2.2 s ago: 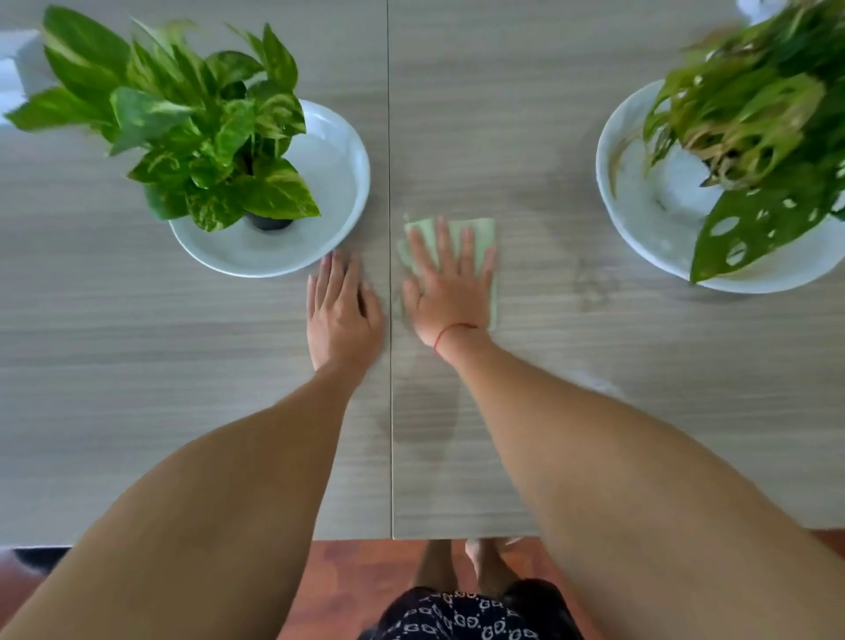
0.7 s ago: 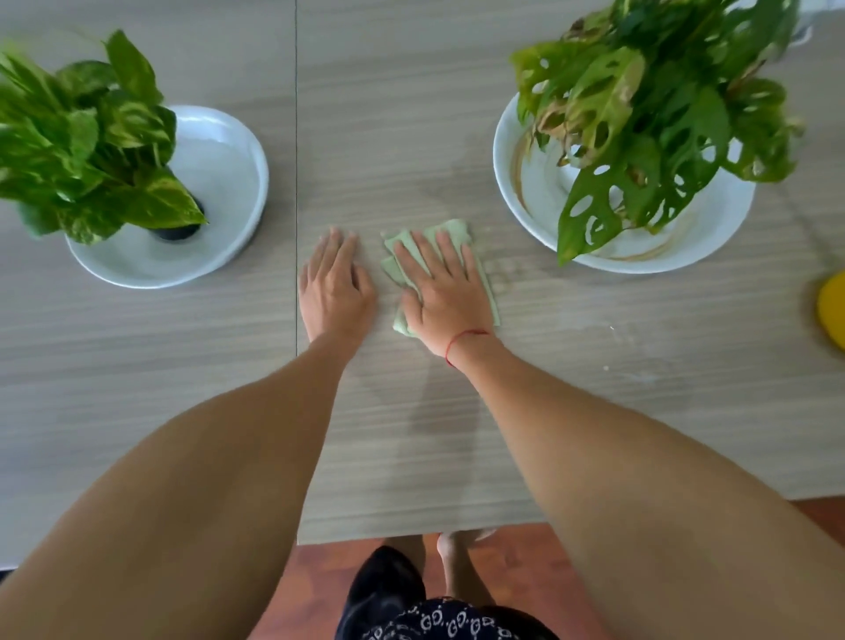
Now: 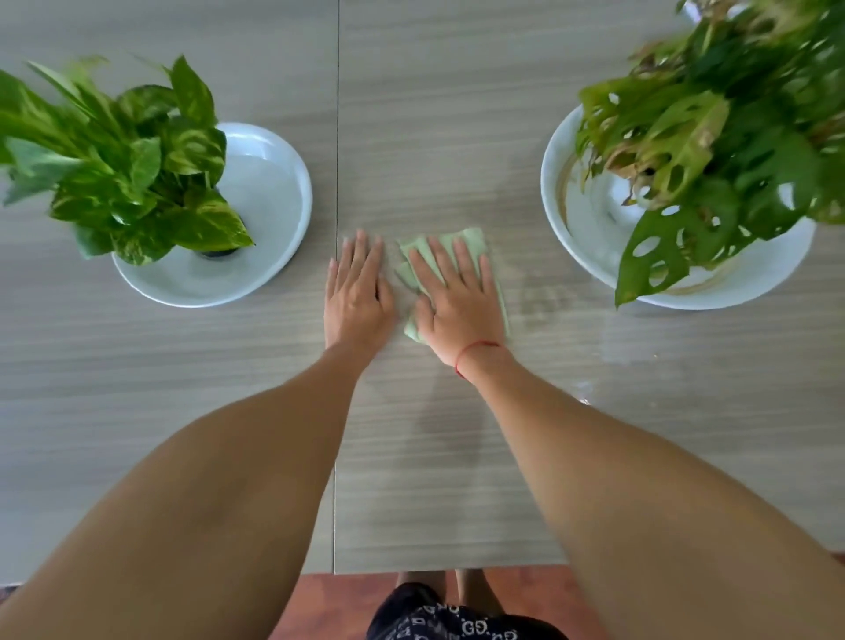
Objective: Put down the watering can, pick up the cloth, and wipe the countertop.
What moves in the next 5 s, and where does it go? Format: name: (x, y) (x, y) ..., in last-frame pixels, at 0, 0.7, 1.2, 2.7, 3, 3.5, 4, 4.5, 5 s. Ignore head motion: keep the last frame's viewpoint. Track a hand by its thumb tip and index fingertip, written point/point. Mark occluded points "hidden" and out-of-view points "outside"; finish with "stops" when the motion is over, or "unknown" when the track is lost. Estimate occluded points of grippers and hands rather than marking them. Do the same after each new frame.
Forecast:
light green cloth: (453, 285) (413, 298) (432, 281) (668, 410) (672, 365) (713, 386) (768, 435) (593, 460) (455, 407)
left hand: (374, 276)/(374, 240) (333, 286)/(323, 249) (333, 284)/(325, 251) (509, 339)/(488, 298) (510, 337)/(489, 295) (510, 337)/(490, 296) (509, 340)/(490, 297) (414, 381)/(402, 339) (349, 383)/(342, 342)
right hand: (423, 296)/(416, 254) (384, 315)/(372, 274) (399, 294)/(398, 251) (642, 418)/(633, 360) (641, 353)/(663, 310) (681, 366)/(702, 324) (731, 431)/(745, 379) (564, 471)/(555, 411) (421, 425)/(416, 372)

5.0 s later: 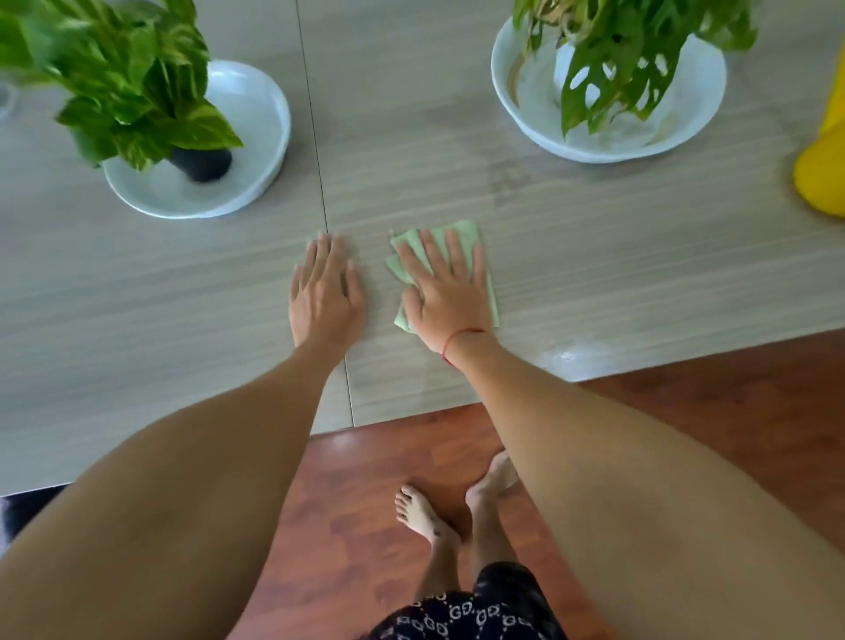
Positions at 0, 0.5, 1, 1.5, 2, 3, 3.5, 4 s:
light green cloth: (442, 276) (464, 231) (485, 271) (361, 307) (347, 228) (340, 296) (281, 292) (240, 268)
left hand: (344, 264)/(333, 233) (319, 274)/(304, 242) (264, 279)/(238, 255) (260, 286)/(242, 253) (238, 288)/(215, 258) (207, 302)/(182, 278) (182, 309)/(170, 278) (147, 337)/(124, 309)
right hand: (414, 292)/(404, 253) (433, 233)/(440, 193) (463, 283)/(454, 240) (338, 330)/(320, 292) (318, 237)/(315, 197) (321, 320)/(297, 289) (247, 314)/(237, 277) (211, 288)/(195, 247)

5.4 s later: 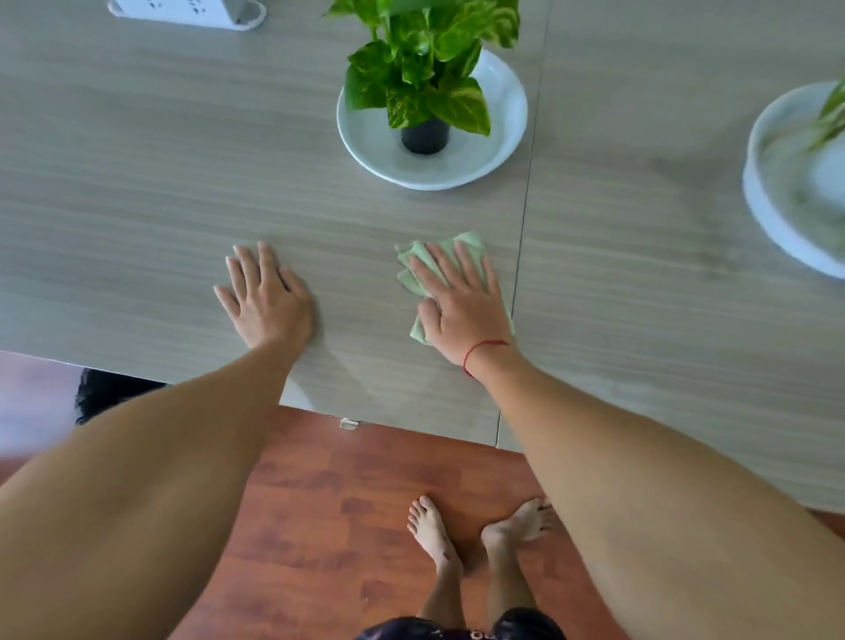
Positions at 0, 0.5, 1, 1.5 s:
light green cloth: (453, 289) (499, 316) (486, 324) (435, 330)
left hand: (282, 270)/(257, 243) (423, 290)/(415, 274) (465, 309)/(452, 321) (423, 276)/(378, 267)
right hand: (430, 298)/(418, 260) (472, 300)/(471, 266) (503, 318)/(514, 318) (507, 279)/(524, 276)

